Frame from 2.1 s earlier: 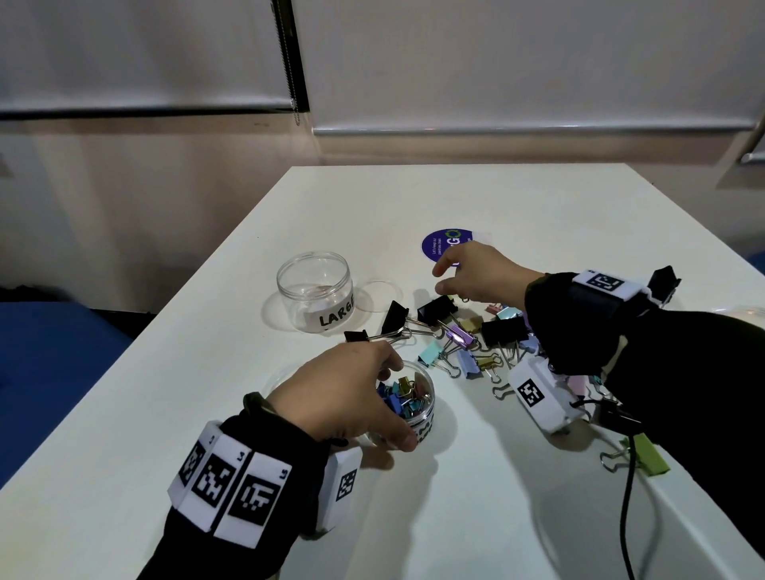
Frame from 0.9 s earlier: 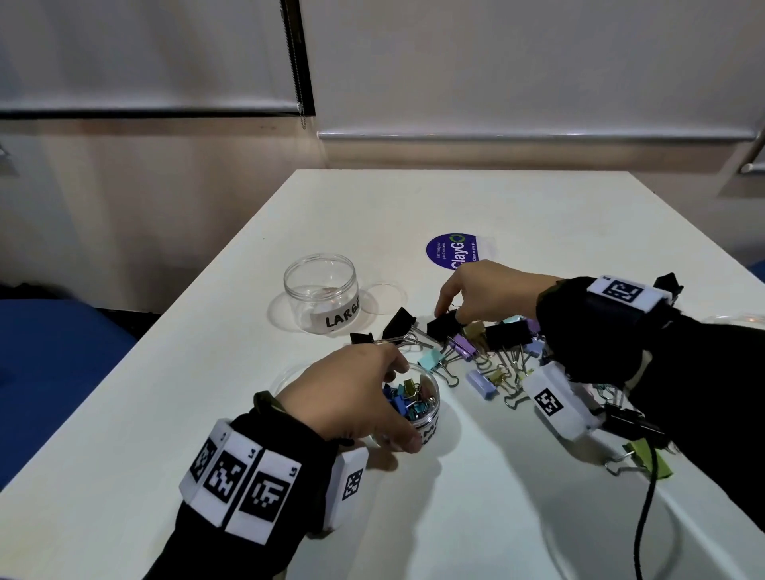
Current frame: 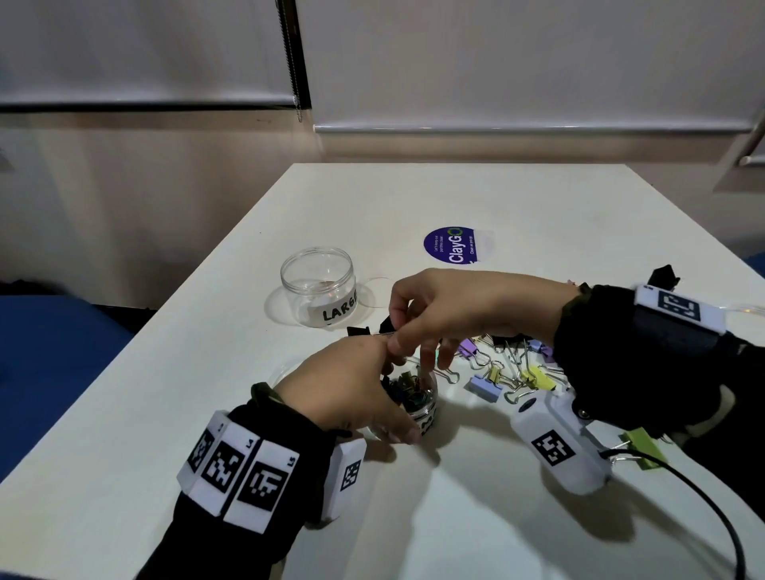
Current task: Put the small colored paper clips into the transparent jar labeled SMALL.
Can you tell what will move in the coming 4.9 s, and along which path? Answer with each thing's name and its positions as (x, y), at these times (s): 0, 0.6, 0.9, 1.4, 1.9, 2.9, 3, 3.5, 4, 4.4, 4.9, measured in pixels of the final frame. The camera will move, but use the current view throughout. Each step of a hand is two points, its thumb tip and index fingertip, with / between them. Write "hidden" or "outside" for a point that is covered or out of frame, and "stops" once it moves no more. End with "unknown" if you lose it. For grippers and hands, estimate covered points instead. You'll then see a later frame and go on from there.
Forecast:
clear jar labeled SMALL: (408, 403) (407, 400) (408, 400) (413, 398) (416, 398) (459, 391) stops
large black binder clip: (444, 326) (444, 323) (446, 298) stops
light blue binder clip: (484, 389) (484, 389) (484, 389) (485, 389) (476, 362) stops
left hand: (416, 435)/(405, 363) (418, 440)/(406, 356) (415, 442)/(407, 358) (426, 438)/(411, 356) (427, 435)/(415, 356) (484, 426)/(461, 345) (510, 413)/(471, 346) (485, 285)/(490, 284) (505, 298)/(513, 292) (497, 299)/(503, 300) (477, 258)/(472, 274)
right hand: (395, 349)/(401, 333) (422, 312)/(441, 304) (441, 293)/(458, 278) (499, 386)/(483, 369) (495, 339)/(487, 327) (527, 316)/(537, 316) (545, 310)/(551, 313) (565, 296)/(561, 301) (563, 297)/(565, 304) (556, 298)/(561, 305) (552, 300)/(558, 307)

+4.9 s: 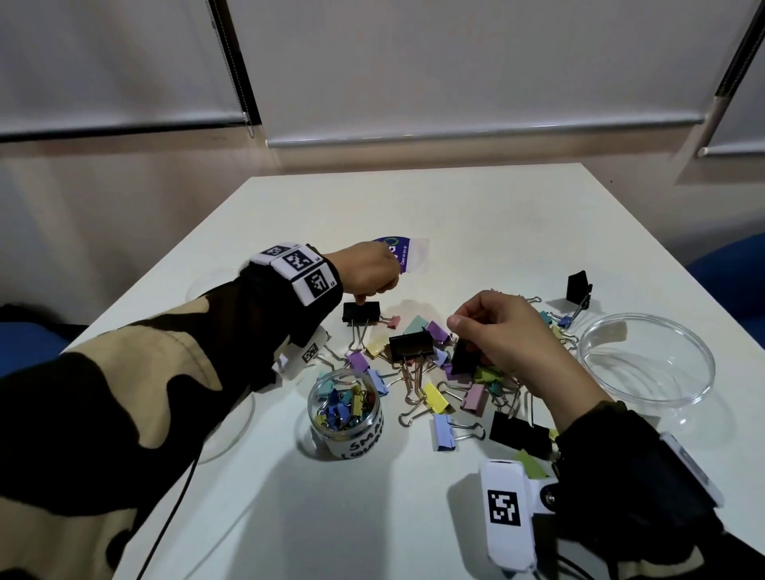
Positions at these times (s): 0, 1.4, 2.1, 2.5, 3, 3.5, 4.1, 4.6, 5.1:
large black binder clip: (410, 346) (410, 346) (391, 341) (373, 308) hidden hidden hidden (380, 318) (380, 318)
left hand: (387, 271)/(379, 288) (392, 326)/(417, 314) (398, 338)/(412, 325) (384, 290)/(378, 281) (405, 369)/(416, 353) (413, 359)/(416, 351) (387, 348)/(394, 340) (367, 432)/(369, 371) (361, 445)/(370, 372)
right hand: (446, 314)/(453, 320) (439, 326)/(451, 328) (444, 325)/(455, 325) (444, 322)/(454, 327) (444, 323)/(454, 326) (444, 325)/(454, 328) (442, 323)/(452, 327) (441, 308)/(440, 307) (421, 338)/(414, 320)

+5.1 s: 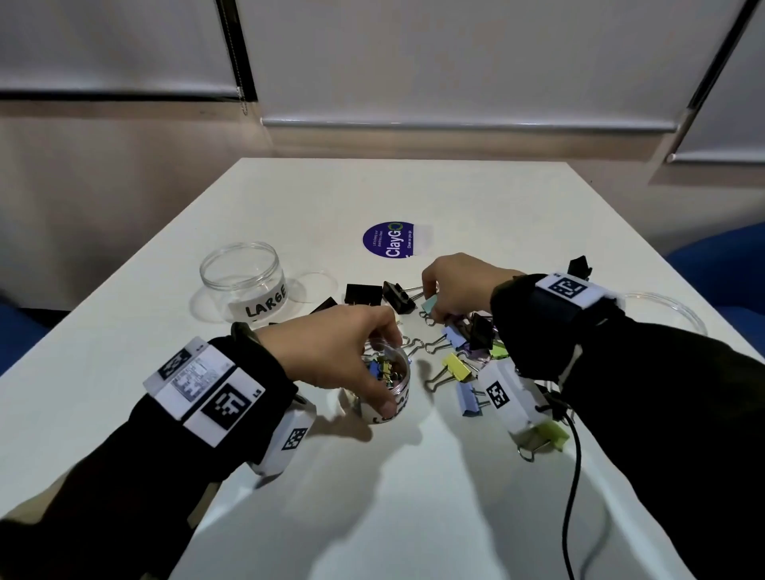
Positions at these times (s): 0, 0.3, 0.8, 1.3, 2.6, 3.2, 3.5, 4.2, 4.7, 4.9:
mint green binder clip: (430, 304) (440, 288) (452, 292) (462, 296) stops
lime green binder clip: hidden hidden hidden hidden (489, 355) (489, 355) (478, 352) (462, 328) (455, 330) (455, 330)
right hand: (439, 316)/(430, 299) (450, 289)/(444, 285) (442, 310)/(426, 302) (455, 274)/(451, 290) (481, 331)/(486, 336) (499, 373)/(493, 348) (506, 371)/(508, 360) (490, 316)/(511, 333) (474, 364)/(476, 351) (474, 363)/(473, 354)

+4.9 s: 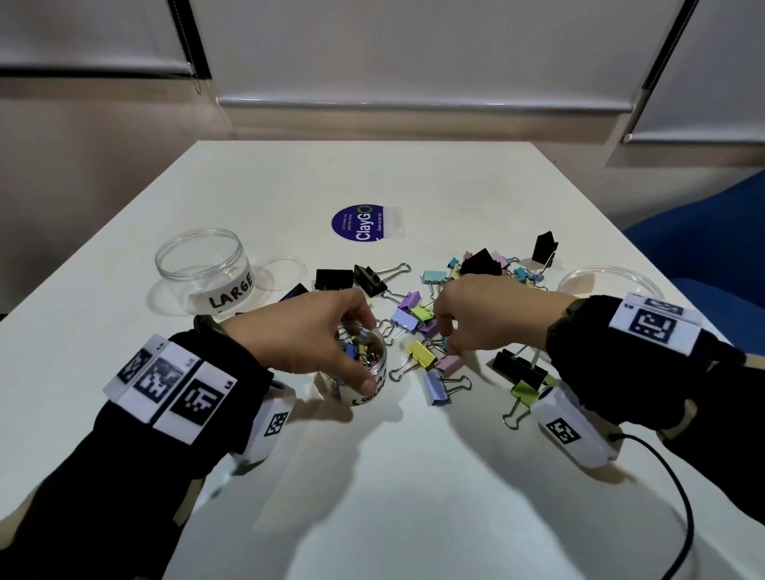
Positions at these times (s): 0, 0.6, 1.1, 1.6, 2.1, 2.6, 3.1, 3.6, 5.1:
clear jar labeled SMALL: (356, 365) (375, 356) (374, 353) (369, 355) (387, 352) (398, 352) (408, 347) (468, 336) (445, 343)
large black binder clip: (519, 368) (519, 368) (519, 369) (487, 362) (487, 362) (487, 362) (487, 362) (487, 362) hidden
wide clear plastic jar: (610, 293) (610, 293) (610, 293) (610, 293) (610, 293) (610, 293) (609, 320) (652, 304) (606, 274)
lime green binder clip: (526, 395) (528, 397) (531, 399) (490, 424) stops
small teal binder clip: (447, 343) (375, 334) hidden hidden hidden hidden hidden hidden hidden
left hand: (379, 388)/(376, 326) (383, 383)/(379, 302) (386, 377)/(392, 316) (371, 385)/(386, 316) (390, 385)/(405, 314) (392, 385)/(405, 316) (405, 378)/(418, 312) (472, 370)/(486, 300) (451, 349)/(468, 299)
right hand: (447, 342)/(446, 333) (386, 324)/(373, 312) (551, 379)/(486, 357) (516, 362)/(490, 319) (514, 369)/(493, 355) (478, 322)/(467, 334) (582, 306)/(585, 286) (671, 323)/(652, 324) (536, 290)/(519, 291)

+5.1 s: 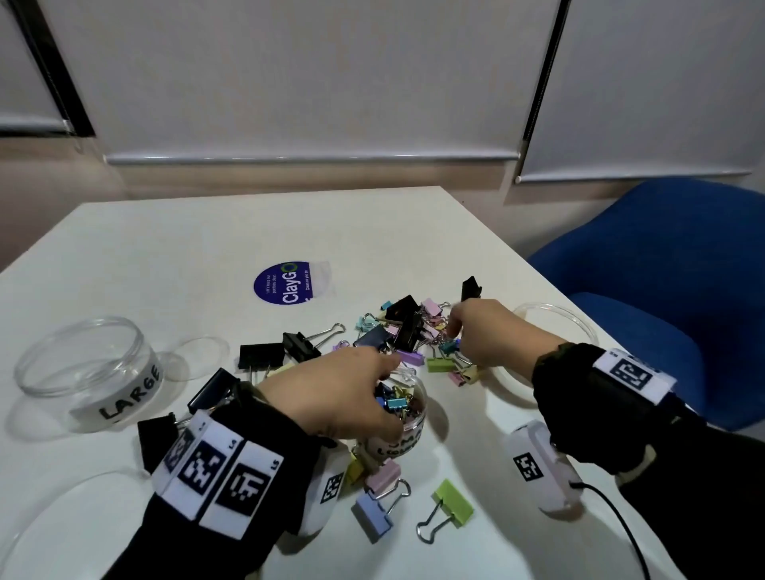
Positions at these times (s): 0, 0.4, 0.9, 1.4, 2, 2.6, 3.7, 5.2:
left hand: (401, 422)/(409, 359) (405, 434)/(415, 365) (403, 436)/(413, 365) (403, 438)/(414, 368) (402, 438)/(415, 369) (402, 441)/(413, 368) (401, 440)/(402, 366) (392, 444)/(396, 372)
right hand: (472, 337)/(455, 339) (465, 393)/(465, 376) (478, 387)/(466, 383) (459, 302)/(440, 308) (457, 328)/(455, 329) (455, 352)/(442, 347) (460, 304)/(462, 308) (457, 334)/(446, 327)

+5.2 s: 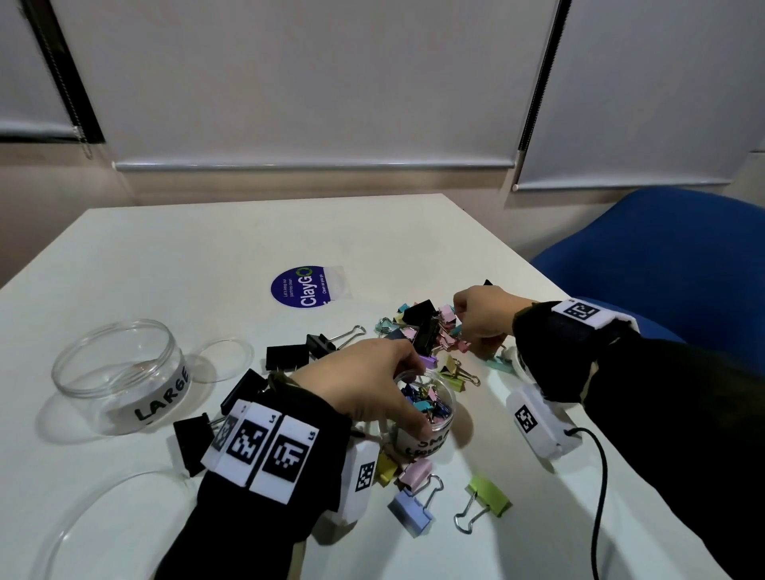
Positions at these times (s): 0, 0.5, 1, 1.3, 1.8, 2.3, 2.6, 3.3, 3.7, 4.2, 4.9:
right hand: (476, 334)/(465, 327) (470, 339)/(465, 327) (437, 381)/(421, 355) (470, 329)/(476, 321) (484, 337)/(485, 336) (476, 310)/(478, 309) (469, 322)/(473, 324) (477, 339)/(478, 337) (420, 373)/(420, 368) (477, 359)/(461, 357) (473, 328)/(469, 336)

